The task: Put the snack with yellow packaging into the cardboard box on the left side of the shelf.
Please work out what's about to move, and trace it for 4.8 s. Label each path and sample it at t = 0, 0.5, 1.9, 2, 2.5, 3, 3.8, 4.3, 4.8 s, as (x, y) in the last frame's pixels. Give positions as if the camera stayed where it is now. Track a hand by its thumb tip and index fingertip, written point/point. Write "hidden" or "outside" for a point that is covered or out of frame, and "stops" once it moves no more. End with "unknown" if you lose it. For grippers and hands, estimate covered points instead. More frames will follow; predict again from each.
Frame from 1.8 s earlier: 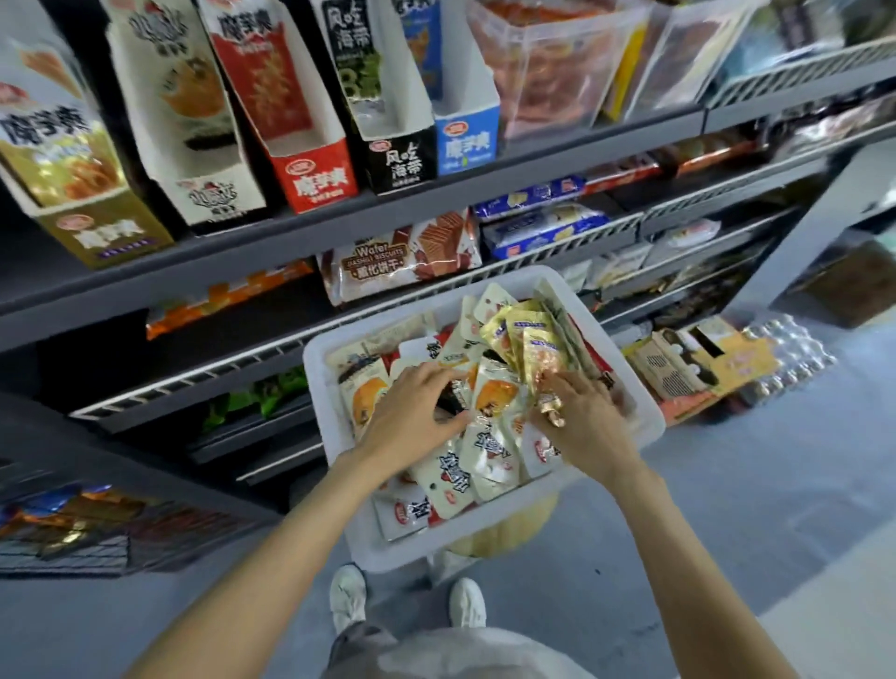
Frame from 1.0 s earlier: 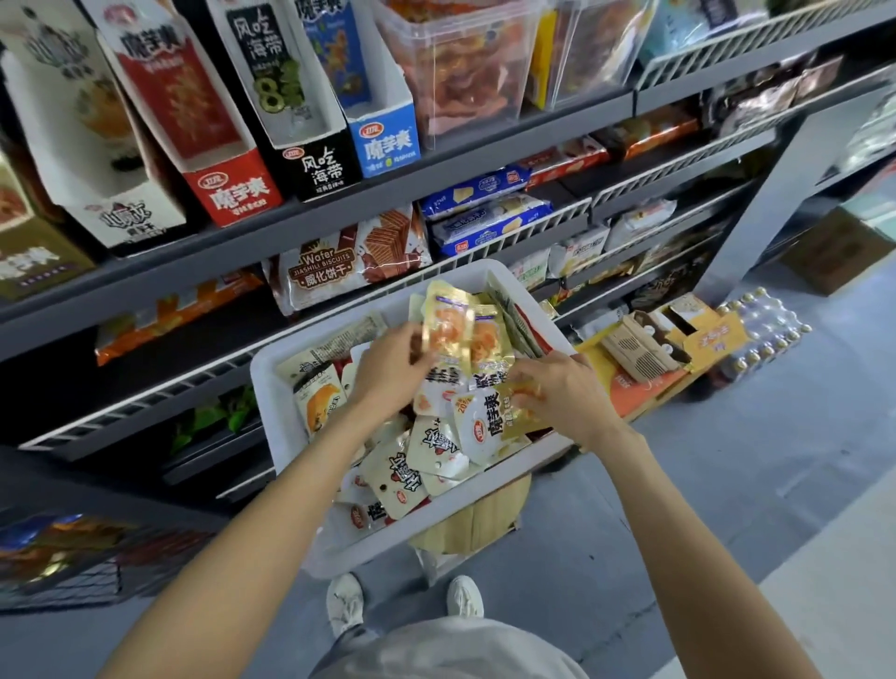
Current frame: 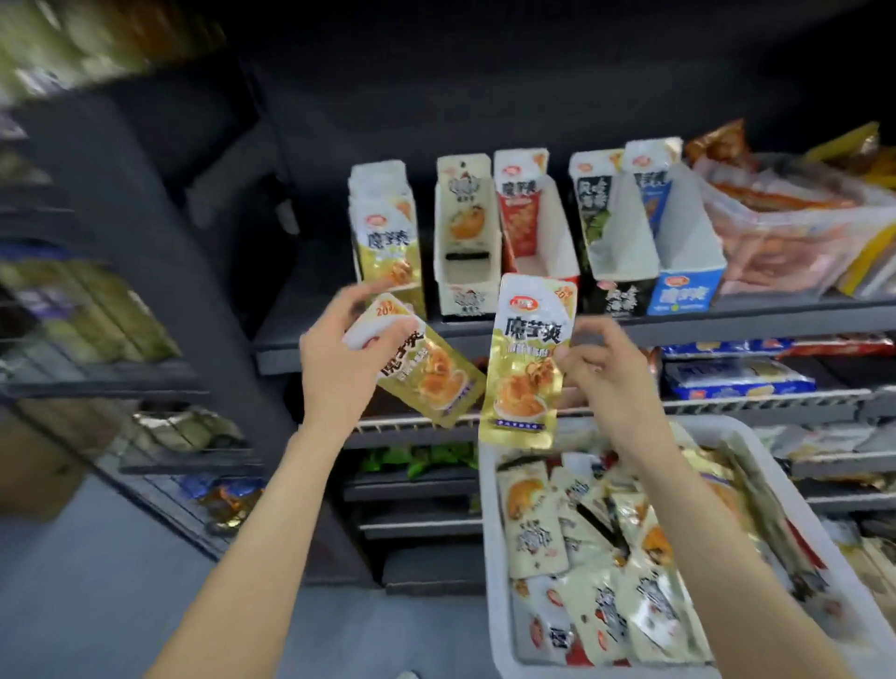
yellow snack packet: (417, 361) (376, 222) hidden hidden hidden hidden hidden hidden hidden
yellow snack packet: (528, 361) (465, 206) (382, 240) (382, 240) (382, 240) (382, 240) (382, 240) (382, 240) hidden
yellow snack packet: hidden hidden hidden hidden hidden hidden hidden (393, 370) (209, 284)
yellow snack packet: hidden hidden (712, 518) (712, 518) (712, 518) (740, 521) (672, 491) (561, 375) (377, 234)
left hand: (415, 317)/(401, 291) (386, 186)/(377, 159) (369, 266)/(369, 238) (399, 300)/(408, 288) (629, 513)/(638, 483) (694, 477)/(660, 444) (635, 525)/(640, 498) (386, 383)/(371, 357) (268, 310)/(255, 289)
right hand: (555, 348)/(561, 332) (492, 207)/(503, 189) (457, 278)/(465, 248) (492, 323)/(495, 302) (714, 567)/(733, 534) (702, 555)/(745, 514) (685, 490)/(701, 478) (596, 361)/(600, 370) (399, 194)/(399, 191)

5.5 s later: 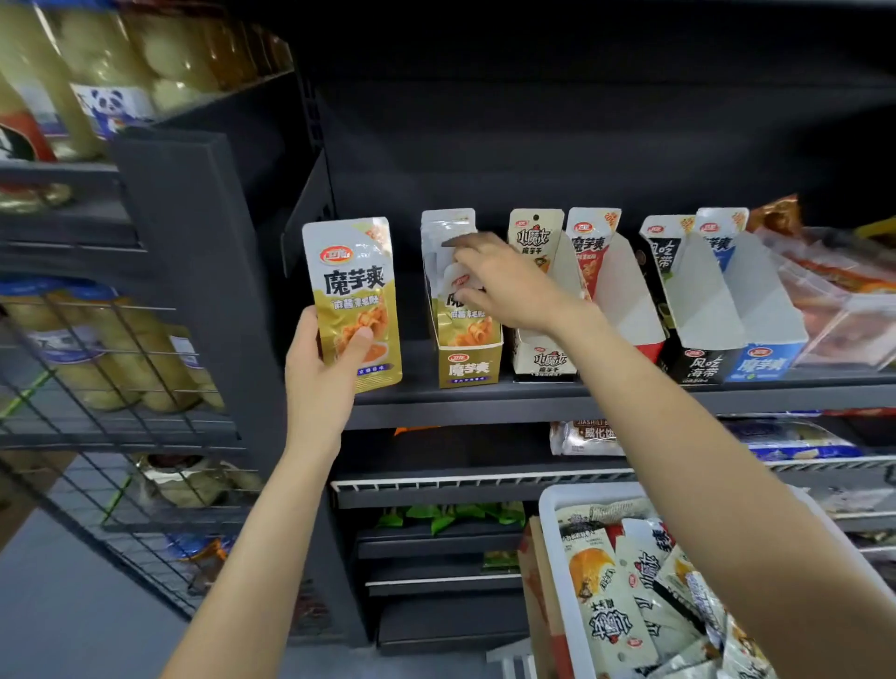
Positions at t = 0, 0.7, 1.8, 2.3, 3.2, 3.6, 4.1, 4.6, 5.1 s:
yellow snack packet: (353, 302) (478, 293) hidden hidden (476, 311) (476, 311) hidden hidden hidden
yellow snack packet: hidden hidden (826, 589) (835, 627) (638, 392) (515, 269) (474, 297) (468, 302) (464, 312)
left hand: (366, 325)/(361, 307) (476, 321)/(460, 293) (801, 620)/(788, 559) (819, 600)/(825, 596) (638, 466)/(628, 441) (441, 304)/(430, 275) (443, 282)/(438, 262) (448, 293)/(422, 241) (468, 335)/(451, 246)
right hand: (458, 289)/(457, 268) (496, 304)/(505, 307) (886, 650)/(877, 625) (830, 656)/(832, 659) (664, 380)/(683, 402) (564, 250)/(553, 247) (499, 267)/(496, 269) (475, 287)/(512, 223) (493, 317)/(484, 264)

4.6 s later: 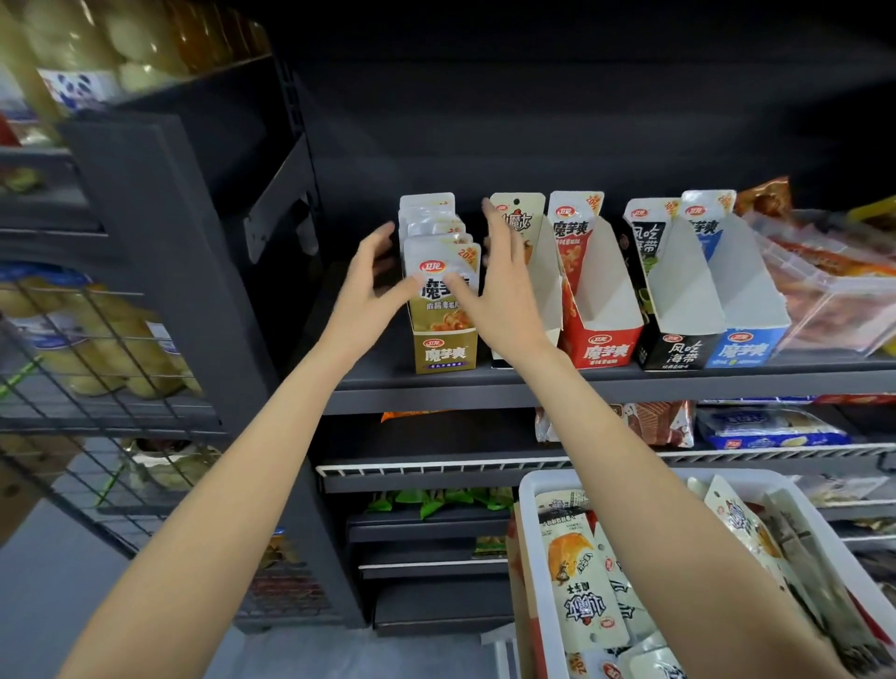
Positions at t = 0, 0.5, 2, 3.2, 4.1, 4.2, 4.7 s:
yellow snack packet: (444, 287) (436, 297) (445, 305) (440, 297) stops
left hand: (420, 278)/(395, 225) (439, 319)/(422, 230) (446, 323)/(442, 256) (454, 299)/(424, 206) (401, 210)/(425, 215) (412, 227)/(441, 233) (444, 270)/(421, 230)
right hand: (448, 272)/(485, 206) (461, 301)/(452, 247) (462, 229)/(461, 201) (471, 215)/(470, 187) (430, 281)/(474, 221) (428, 285)/(455, 230) (480, 265)/(469, 242)

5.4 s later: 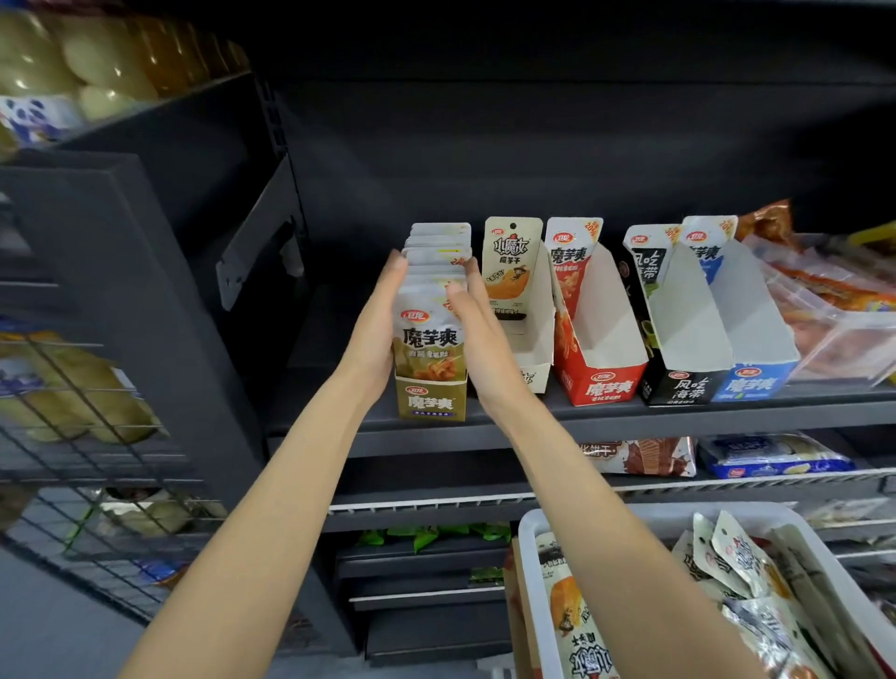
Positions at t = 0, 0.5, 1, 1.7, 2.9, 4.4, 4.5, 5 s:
left hand: (408, 265)/(429, 259) (408, 282)/(422, 277) (406, 281)/(421, 285) (409, 267)/(404, 259) (419, 239)/(417, 249) (423, 276)/(404, 239) (423, 282)/(401, 240) (452, 350)/(401, 258)
right hand: (445, 281)/(458, 254) (460, 290)/(457, 277) (461, 279)/(459, 266) (483, 272)/(475, 250) (441, 247)/(467, 234) (438, 307)/(468, 255) (436, 312)/(466, 253) (434, 351)/(459, 258)

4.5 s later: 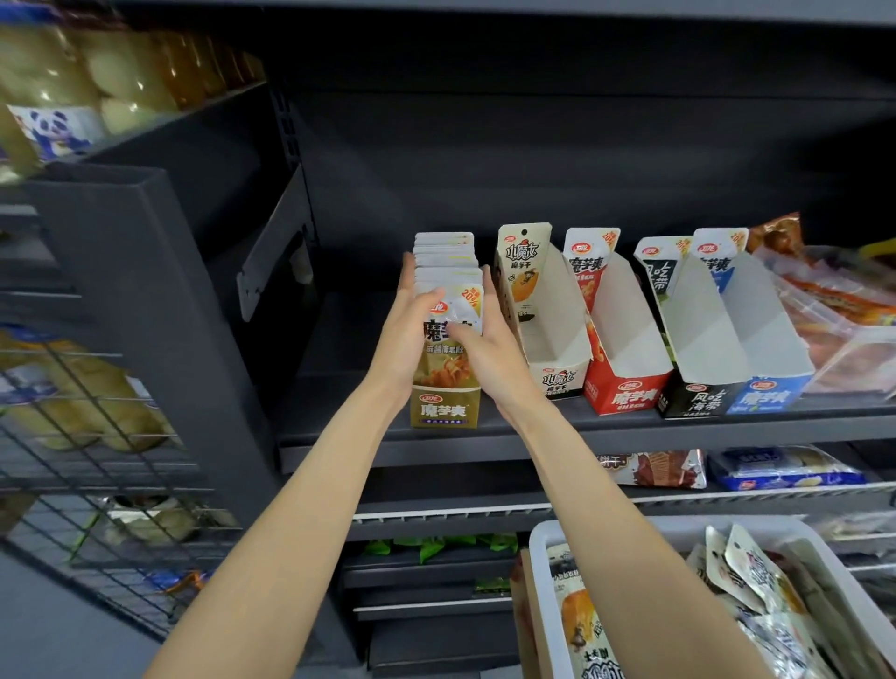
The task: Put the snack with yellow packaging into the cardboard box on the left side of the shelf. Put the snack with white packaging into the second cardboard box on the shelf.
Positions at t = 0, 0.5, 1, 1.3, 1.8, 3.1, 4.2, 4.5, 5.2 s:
yellow snack packet: (449, 336) (448, 333) (450, 333) (452, 331) (453, 334) (383, 332) (365, 332) stops
gold cardboard display box: (445, 399) (450, 398) (449, 395) (451, 394) (451, 393) (387, 396) (372, 391) stops
left hand: (437, 294)/(415, 251) (466, 361)/(414, 268) (446, 325)/(399, 267) (442, 291)/(423, 254) (449, 299)/(407, 246) (386, 328)/(365, 277) (384, 366)/(336, 293) (413, 400)/(410, 356) (668, 645)/(673, 603)
right hand: (450, 323)/(480, 264) (447, 362)/(473, 269) (435, 349)/(487, 267) (436, 346)/(460, 271) (464, 310)/(489, 258) (385, 348)/(406, 277) (435, 357)/(430, 304) (473, 416)/(465, 389) outside

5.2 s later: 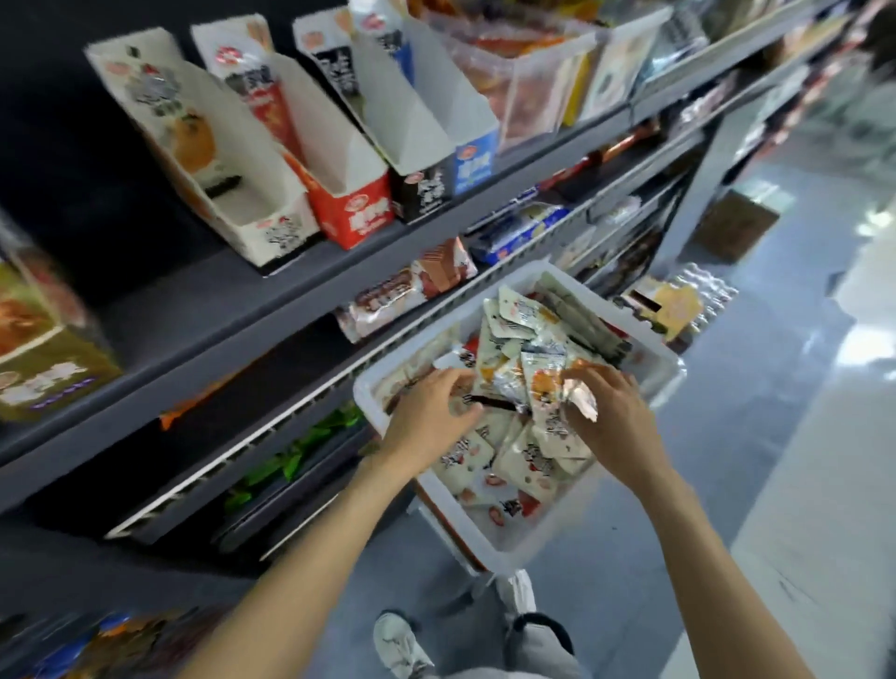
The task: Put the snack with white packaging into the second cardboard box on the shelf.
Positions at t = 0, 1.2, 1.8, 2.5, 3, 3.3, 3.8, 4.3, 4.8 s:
white snack packet: hidden (506, 377) (398, 314) (188, 101) (223, 173) (210, 196) (150, 166) hidden hidden
bunch of white snack packets: (549, 392) (620, 323) (516, 264) (357, 51) (260, 29) (205, 43) (200, 127) (184, 142) (222, 118)
left hand: (483, 398)/(478, 368) (488, 380)/(477, 374) (342, 310)/(334, 297) (116, 39)/(83, 33) (178, 164)/(162, 151) (133, 156)/(121, 149) (103, 115)/(98, 110) (159, 153)/(47, 93) (337, 235)/(346, 231)
right hand: (563, 404)/(563, 375) (590, 308)/(575, 310) (485, 250)/(475, 239) (360, 26)/(342, 8) (287, 4)/outside (231, 19)/outside (176, 87)/(210, 94) (183, 88)/(181, 74) (403, 231)/(385, 228)

